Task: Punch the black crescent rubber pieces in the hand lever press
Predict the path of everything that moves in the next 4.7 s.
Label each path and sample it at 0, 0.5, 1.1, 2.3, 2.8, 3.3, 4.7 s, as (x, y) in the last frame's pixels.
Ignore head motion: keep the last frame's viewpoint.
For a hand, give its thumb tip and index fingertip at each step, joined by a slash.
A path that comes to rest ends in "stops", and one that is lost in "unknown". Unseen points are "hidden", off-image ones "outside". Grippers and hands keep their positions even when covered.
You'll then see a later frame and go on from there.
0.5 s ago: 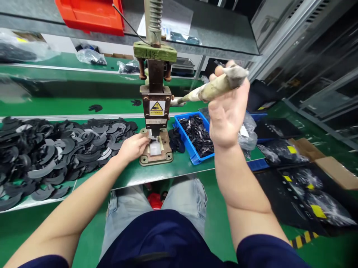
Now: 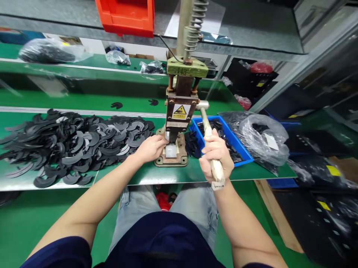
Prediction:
cloth-wrapped press lever: (209, 136) (209, 136) (208, 138) (209, 135) (209, 135) (209, 136) (241, 91)
black crescent rubber piece: hidden (140, 139) (158, 143) (169, 141) stops
black crescent rubber piece: hidden hidden hidden hidden (120, 133) (147, 147) (163, 146)
left hand: (163, 145)/(167, 144) (140, 140)/(141, 138) (158, 143)/(156, 140) (138, 137)/(135, 132) (121, 132)/(120, 129) (149, 142)/(147, 143) (169, 141)/(161, 142)
right hand: (200, 158)/(204, 160) (200, 156)/(202, 157) (201, 165)/(202, 164) (201, 163)/(204, 163) (201, 163)/(205, 162) (201, 163)/(204, 162) (237, 112)/(262, 69)

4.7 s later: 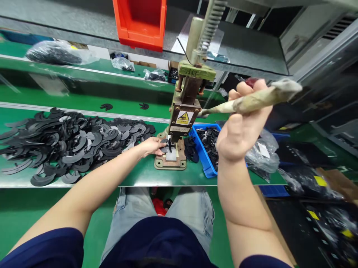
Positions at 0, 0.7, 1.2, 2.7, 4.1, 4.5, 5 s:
cloth-wrapped press lever: (239, 105) (244, 111) stops
black crescent rubber piece: (170, 144) (175, 162) (170, 164) hidden hidden hidden hidden
black crescent rubber piece: (164, 149) (165, 159) (164, 165) hidden hidden hidden hidden
black crescent rubber piece: hidden hidden hidden (161, 120) (169, 166) (165, 164) (164, 159)
left hand: (171, 144)/(163, 145) (174, 163)/(164, 164) (170, 160)/(164, 159) (161, 124)/(159, 123) (171, 169)/(169, 165) (157, 171)/(164, 169) (157, 166)/(159, 158)
right hand: (237, 121)/(255, 90) (170, 165)/(171, 163) (174, 169)/(173, 167) (202, 167)/(201, 160) (175, 172)/(176, 171) (173, 166)/(172, 165) (170, 162)/(170, 162)

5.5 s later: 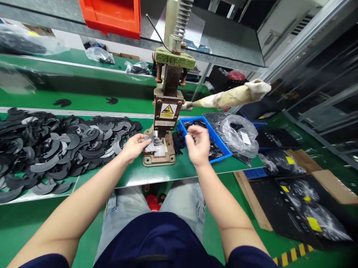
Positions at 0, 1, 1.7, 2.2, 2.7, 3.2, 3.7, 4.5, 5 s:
cloth-wrapped press lever: (225, 98) (205, 128) (195, 135) stops
right hand: (187, 137)/(190, 129) (201, 148)/(206, 151) (188, 162)/(193, 165) stops

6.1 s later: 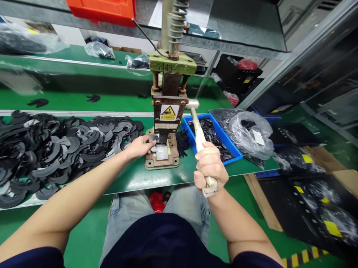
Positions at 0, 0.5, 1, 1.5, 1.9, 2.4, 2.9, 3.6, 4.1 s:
cloth-wrapped press lever: (200, 139) (213, 125) (204, 136) (201, 137) (201, 138) (204, 135) (205, 134) (201, 138) (201, 138)
black crescent rubber piece: (153, 143) (153, 143) (155, 143) (154, 143) (156, 142) (157, 143) (156, 143) (156, 142) (153, 134)
left hand: (158, 143)/(154, 144) (160, 141)/(154, 145) (160, 143)/(157, 143) (161, 143)/(157, 143) (160, 142)/(158, 143) (162, 142)/(161, 141) (161, 143)/(160, 141) (161, 143)/(160, 143) (157, 139)/(154, 139)
right hand: (195, 170)/(199, 175) (230, 137)/(231, 151) (205, 165)/(210, 174) (198, 170)/(203, 176) (199, 170)/(201, 176) (209, 166)/(210, 173) (210, 166)/(212, 173) (197, 170)/(200, 177) (197, 170)/(200, 177)

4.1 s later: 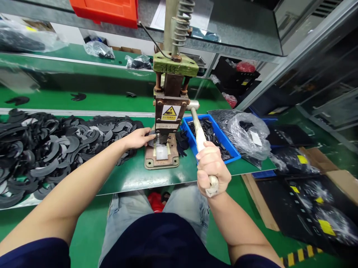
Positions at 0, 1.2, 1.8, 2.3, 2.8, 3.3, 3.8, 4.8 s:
cloth-wrapped press lever: (201, 138) (245, 98) stops
black crescent rubber piece: (153, 134) (137, 159) (144, 163) (144, 165) (142, 169) (146, 172) (147, 173) (144, 164)
black crescent rubber piece: hidden hidden (157, 158) (156, 161) (153, 167) (156, 176) (157, 178) (157, 162)
left hand: (157, 138)/(154, 138) (144, 154)/(139, 158) (154, 159)/(152, 158) (153, 161)/(152, 159) (152, 165)/(150, 163) (156, 174)/(152, 173) (156, 175)/(152, 173) (156, 167)/(152, 162)

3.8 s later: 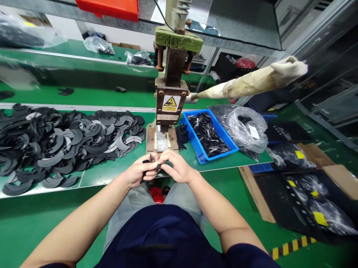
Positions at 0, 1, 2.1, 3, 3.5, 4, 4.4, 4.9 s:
cloth-wrapped press lever: (243, 85) (243, 85) (234, 91) (201, 131) stops
black crescent rubber piece: (150, 162) (147, 155) (154, 134) (140, 142) (142, 141) (158, 135) (159, 137) (161, 136)
black crescent rubber piece: (159, 167) (159, 153) (162, 135) hidden hidden hidden hidden hidden
left hand: (158, 164)/(155, 163) (158, 157)/(155, 152) (156, 139)/(158, 136) (147, 138)/(142, 142) (147, 133)/(140, 140) (162, 135)/(154, 136) (165, 137)/(159, 135) (137, 132)/(132, 133)
right hand: (162, 167)/(160, 164) (165, 152)/(165, 154) (332, 89)/(246, 87) (194, 165)/(197, 167) stops

